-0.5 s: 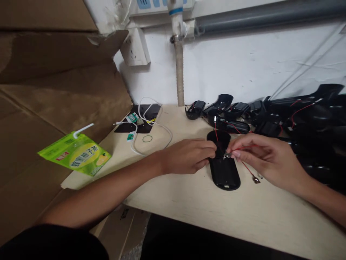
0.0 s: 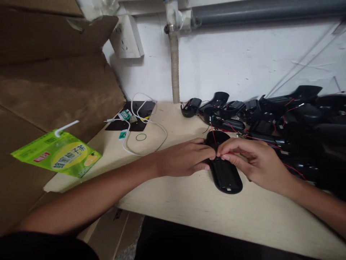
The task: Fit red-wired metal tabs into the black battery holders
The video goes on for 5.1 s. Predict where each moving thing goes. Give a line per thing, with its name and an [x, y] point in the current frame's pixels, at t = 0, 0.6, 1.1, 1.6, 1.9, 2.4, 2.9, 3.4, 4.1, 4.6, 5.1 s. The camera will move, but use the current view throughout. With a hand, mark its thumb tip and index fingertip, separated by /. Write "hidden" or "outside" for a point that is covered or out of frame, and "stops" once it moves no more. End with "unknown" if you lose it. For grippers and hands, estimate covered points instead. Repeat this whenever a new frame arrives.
black battery holder: [224, 164] [224, 164] [224, 165] [225, 166] [225, 166] [226, 165] [224, 167] [224, 169] stops
left hand: [212, 169]/[211, 166] [213, 170]/[214, 163] [213, 170]/[213, 163] [214, 171]/[215, 163] [214, 171]/[215, 163] [215, 172]/[214, 163] [214, 172]/[210, 168] [215, 173]/[209, 168] [217, 176]/[207, 171] [215, 176]/[210, 167] [215, 176]/[208, 166]
right hand: [223, 155]/[222, 158] [223, 155]/[225, 158] [225, 155]/[227, 159] [225, 157]/[227, 161] [225, 158]/[223, 164] [226, 157]/[223, 161] [223, 160]/[218, 168] [224, 163]/[219, 173] [222, 167]/[215, 175] [222, 159]/[220, 164] [222, 160]/[221, 167]

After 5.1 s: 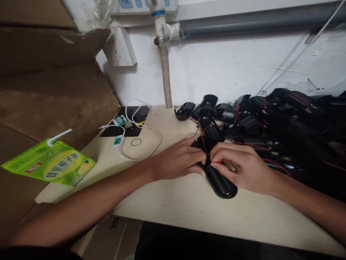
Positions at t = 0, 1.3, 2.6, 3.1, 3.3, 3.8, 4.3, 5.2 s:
black battery holder: [217, 170] [220, 173] [216, 159] [222, 144] [227, 219] hidden hidden hidden
black battery holder: hidden hidden hidden [244, 129] [244, 129] [244, 129] [236, 127] [184, 118]
metal tab with red wire: [214, 162] [213, 164] [211, 150] [216, 139] hidden hidden hidden hidden
right hand: [214, 162]/[213, 168] [213, 164]/[222, 172] [207, 161]/[208, 150] [219, 159]/[206, 141] [242, 224]/[212, 201] [235, 244]/[214, 230] [231, 133]/[231, 139] [214, 164]/[207, 156]

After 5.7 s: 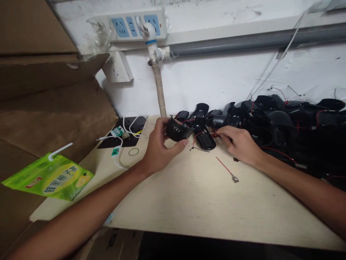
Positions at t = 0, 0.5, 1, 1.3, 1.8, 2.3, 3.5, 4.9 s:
black battery holder: [178, 130] [185, 135] [185, 134] [176, 127] [178, 127] [179, 128] [173, 153] [198, 182]
bunch of red-wired metal tabs: [215, 134] [211, 141] [205, 148] [202, 153] [198, 160] stops
left hand: [188, 140]/[176, 125] [193, 147]/[183, 129] [192, 145]/[183, 128] [184, 136]/[173, 124] [186, 136]/[174, 124] [188, 138]/[176, 125] [180, 134]/[181, 132] [199, 161]/[200, 161]
right hand: [222, 135]/[215, 136] [217, 143]/[206, 128] unknown

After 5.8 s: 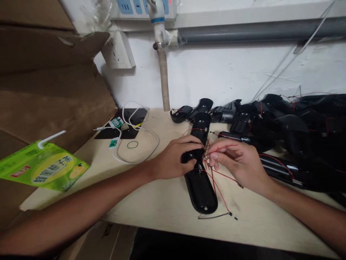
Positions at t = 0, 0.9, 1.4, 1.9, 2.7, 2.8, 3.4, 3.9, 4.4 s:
black battery holder: [200, 183] [200, 185] [199, 185] [199, 187] [201, 188] [200, 187] [199, 177] [204, 175] [204, 177]
metal tab with red wire: [207, 159] [198, 174] [196, 178] [203, 184] [202, 186] [202, 183] [200, 168] hidden hidden
left hand: [197, 159]/[207, 152] [187, 161]/[211, 154] [189, 159]/[206, 147] [186, 159]/[206, 150] [188, 161]/[208, 153] [187, 161]/[208, 151] [183, 158]/[210, 147] [186, 154]/[214, 143] [186, 156]/[216, 145]
right hand: [210, 154]/[210, 156] [198, 175]/[195, 179] [203, 177]/[196, 182] [203, 179]/[196, 186] [202, 180]/[199, 193] [199, 180]/[198, 190] [189, 174]/[194, 157] [198, 162]/[197, 150] [192, 183]/[199, 176]

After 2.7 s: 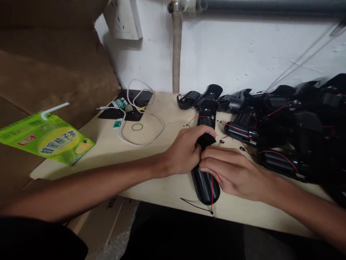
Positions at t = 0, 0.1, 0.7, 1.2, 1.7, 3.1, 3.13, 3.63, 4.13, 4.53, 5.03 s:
black battery holder: [205, 172] [205, 170] [206, 161] [212, 159] [214, 160] hidden hidden hidden hidden hidden hidden
black battery holder: [207, 116] [207, 116] [207, 116] [207, 116] [207, 116] [207, 116] [207, 116] [210, 116] [201, 121] [198, 125] [206, 130]
metal tab with red wire: [207, 170] [207, 167] [208, 152] hidden hidden hidden hidden hidden hidden hidden hidden
metal tab with red wire: hidden hidden hidden hidden hidden hidden hidden [215, 152] [221, 140] [222, 140] [225, 134]
left hand: [194, 146]/[216, 139] [193, 145]/[216, 137] [191, 141]/[223, 131] [195, 137]/[229, 127] [196, 139]/[232, 128] [194, 130]/[201, 131] [193, 131]/[202, 131] [195, 135]/[203, 135] [190, 121]/[196, 124] [186, 125]/[194, 124] [193, 134]/[194, 135]
right hand: [207, 164]/[203, 176] [205, 164]/[203, 173] [196, 158]/[201, 142] [207, 146]/[205, 135] [200, 165]/[205, 160] [227, 181]/[218, 178] [224, 169]/[219, 169] [220, 156]/[228, 162] [232, 138]/[219, 139] [229, 135]/[228, 141] [231, 130]/[236, 133]

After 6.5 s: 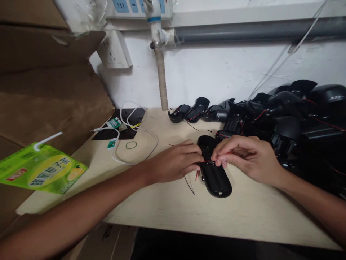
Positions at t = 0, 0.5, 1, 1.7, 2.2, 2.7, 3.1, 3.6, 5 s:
black battery holder: [214, 168] [214, 167] [214, 169] [214, 169] [215, 169] [212, 159] [212, 160] [215, 153] hidden
metal tab with red wire: [214, 161] [212, 158] [214, 157] [210, 165] [211, 167] [209, 148] [207, 146] [209, 143] hidden
left hand: [202, 166]/[207, 167] [203, 167]/[206, 167] [203, 171]/[203, 169] [205, 172]/[203, 171] [207, 171]/[201, 171] [205, 163]/[201, 162] [202, 160]/[201, 162] [202, 158]/[205, 155] [194, 146]/[202, 147]
right hand: [219, 156]/[220, 161] [213, 158]/[210, 159] [210, 162]/[206, 153] [209, 165]/[211, 171] [206, 168]/[215, 175] [207, 156]/[211, 137] [205, 160]/[207, 140] [210, 158]/[206, 147] [231, 187]/[216, 186]

